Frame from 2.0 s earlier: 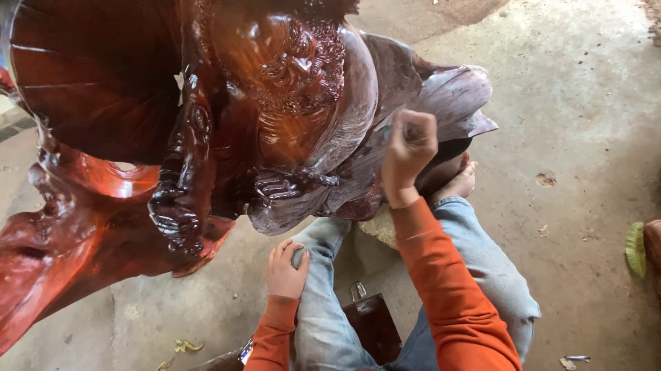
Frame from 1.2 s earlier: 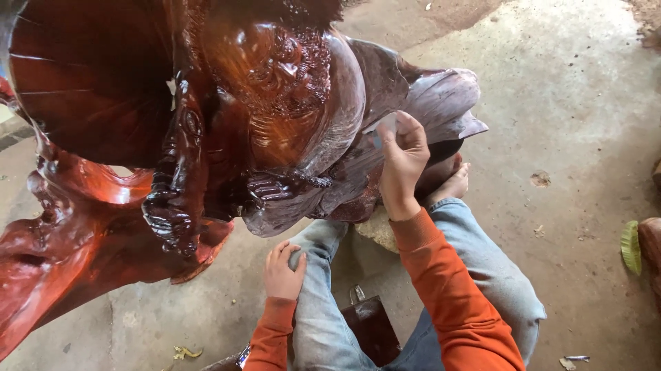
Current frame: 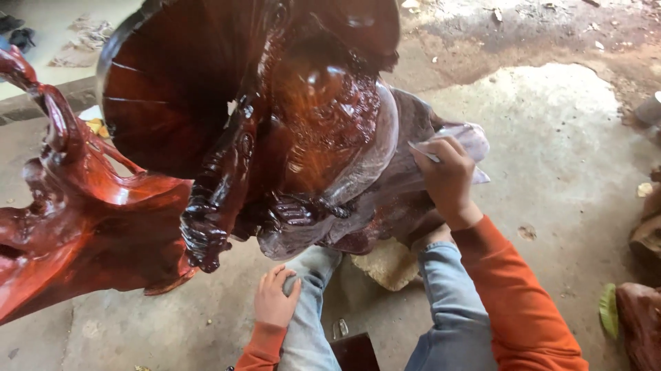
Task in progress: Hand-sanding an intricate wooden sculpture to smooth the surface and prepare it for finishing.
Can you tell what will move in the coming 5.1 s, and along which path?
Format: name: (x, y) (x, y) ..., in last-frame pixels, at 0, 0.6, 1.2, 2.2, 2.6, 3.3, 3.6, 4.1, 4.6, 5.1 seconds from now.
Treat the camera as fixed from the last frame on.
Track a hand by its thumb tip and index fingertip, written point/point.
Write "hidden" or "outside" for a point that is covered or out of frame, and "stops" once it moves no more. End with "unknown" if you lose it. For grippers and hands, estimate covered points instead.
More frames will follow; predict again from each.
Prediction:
folded gray sandpaper: (423, 153) (427, 133) (423, 149) (436, 135) (440, 131) (419, 140) (411, 144) (406, 170) (415, 171) (415, 166)
right hand: (414, 151)/(421, 150) (409, 125)/(427, 137) (416, 146)/(437, 163) (418, 121)/(429, 132) (422, 118)/(435, 126) (408, 122)/(416, 134) (405, 133)/(415, 137) (405, 161)/(401, 171) (409, 156)/(413, 162) (404, 158)/(406, 158)

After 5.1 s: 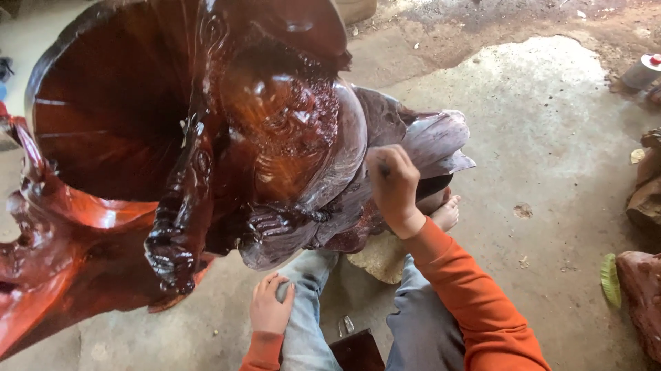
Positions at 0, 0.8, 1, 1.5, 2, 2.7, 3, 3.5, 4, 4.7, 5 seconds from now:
folded gray sandpaper: (381, 165) (371, 126) (372, 138) (358, 117) (370, 121) (369, 111) (358, 125) (348, 156) (328, 178) (307, 182) (294, 189)
right hand: (370, 157)/(371, 157) (366, 123)/(365, 118) (369, 131)/(367, 129) (357, 113)/(354, 104) (366, 113)/(365, 107) (359, 96)/(358, 91) (354, 124)/(352, 116) (340, 140)/(340, 136) (320, 167)/(326, 169) (301, 164)/(303, 170) (287, 184)/(285, 186)

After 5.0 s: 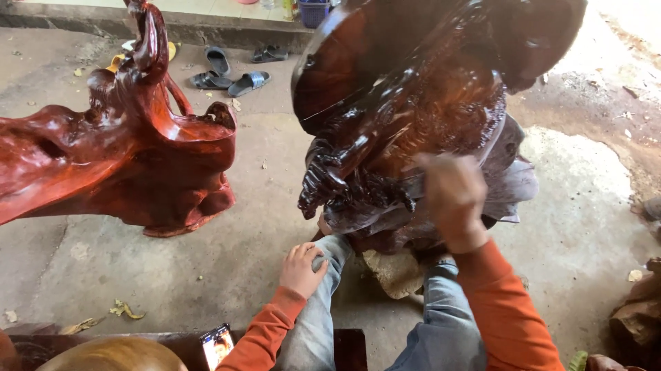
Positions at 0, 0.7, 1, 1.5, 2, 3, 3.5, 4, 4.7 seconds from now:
folded gray sandpaper: (421, 170) (435, 187) (386, 256) (416, 172) (396, 176) (435, 173) (418, 181) (457, 156) hidden
left hand: (326, 263)/(321, 256) (325, 267)/(324, 260) (375, 268)/(378, 245) (416, 181)/(409, 172) (395, 181)/(386, 177) (429, 175)/(434, 169) (417, 188)/(415, 180) (450, 157)/(457, 154) (436, 165)/(438, 168)
right hand: (418, 163)/(415, 164) (442, 186)/(446, 195) (386, 242)/(383, 248) (382, 245)/(368, 253) (369, 260)/(365, 267) (374, 262)/(375, 268) (377, 278)/(377, 281) (360, 288)/(365, 293) (362, 280)/(362, 284)

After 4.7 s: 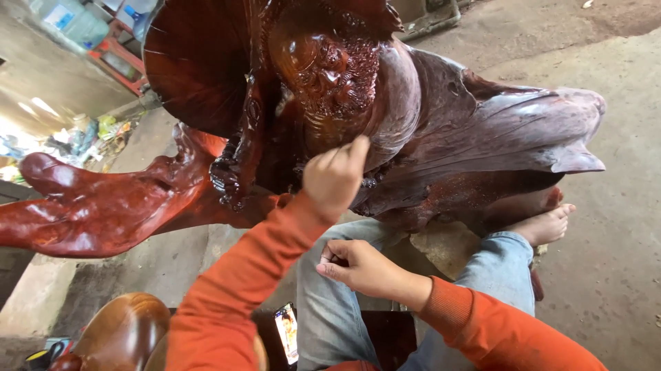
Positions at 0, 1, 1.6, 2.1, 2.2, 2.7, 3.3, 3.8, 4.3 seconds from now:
left hand: (355, 140)/(360, 142) (355, 140)/(350, 152) (380, 116)/(372, 123) (373, 120)/(368, 132) (367, 124)/(370, 131) (355, 149)/(352, 157) (352, 148)/(351, 156) (384, 112)/(378, 123) (382, 134)/(376, 131)
right hand: (321, 267)/(328, 271) (320, 268)/(330, 270) (317, 267)/(328, 269) (320, 268)/(330, 271) (323, 266)/(331, 268) (323, 263)/(330, 266) (326, 265)/(334, 266) (326, 265)/(333, 265) (334, 265)/(340, 268)

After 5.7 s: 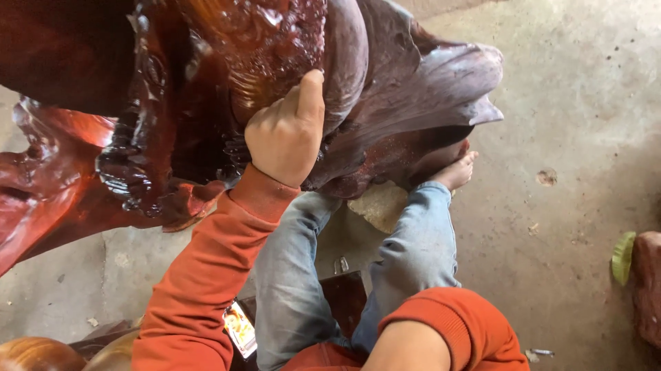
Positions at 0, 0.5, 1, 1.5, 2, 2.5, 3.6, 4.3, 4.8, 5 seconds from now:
folded gray sandpaper: hidden (299, 162) (366, 91) (338, 87) (285, 106) (266, 117) (263, 122) (256, 126) (286, 121) (274, 119)
left hand: (314, 81)/(312, 74) (307, 174)/(302, 144) (325, 272)/(326, 238) (297, 254)/(294, 242) (295, 246)/(295, 238) (296, 247)/(296, 243) stops
right hand: (329, 217)/(330, 217) (303, 188)/(306, 153) (353, 99)/(366, 72) (332, 82)/(328, 62) (313, 126)/(275, 96) (282, 102)/(246, 89) (269, 102)/(236, 95) (261, 109)/(234, 102) (281, 110)/(307, 127) (277, 103)/(254, 92)

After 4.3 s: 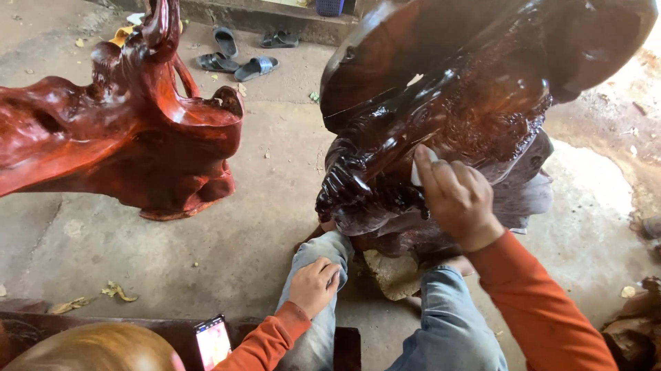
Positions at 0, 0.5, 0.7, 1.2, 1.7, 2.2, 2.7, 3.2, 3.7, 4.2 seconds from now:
folded gray sandpaper: (420, 167) (445, 175) (444, 171) (441, 160) (472, 178) (487, 180) (468, 175) (468, 178) (494, 185) (452, 183)
right hand: (431, 158)/(419, 144) (443, 166)/(465, 188) (453, 162)/(443, 146) (458, 161)/(447, 134) (491, 166)/(472, 154) (496, 174)/(491, 164) (487, 168)/(467, 154) (478, 170)/(471, 160) (503, 176)/(499, 178) (450, 194)/(460, 168)

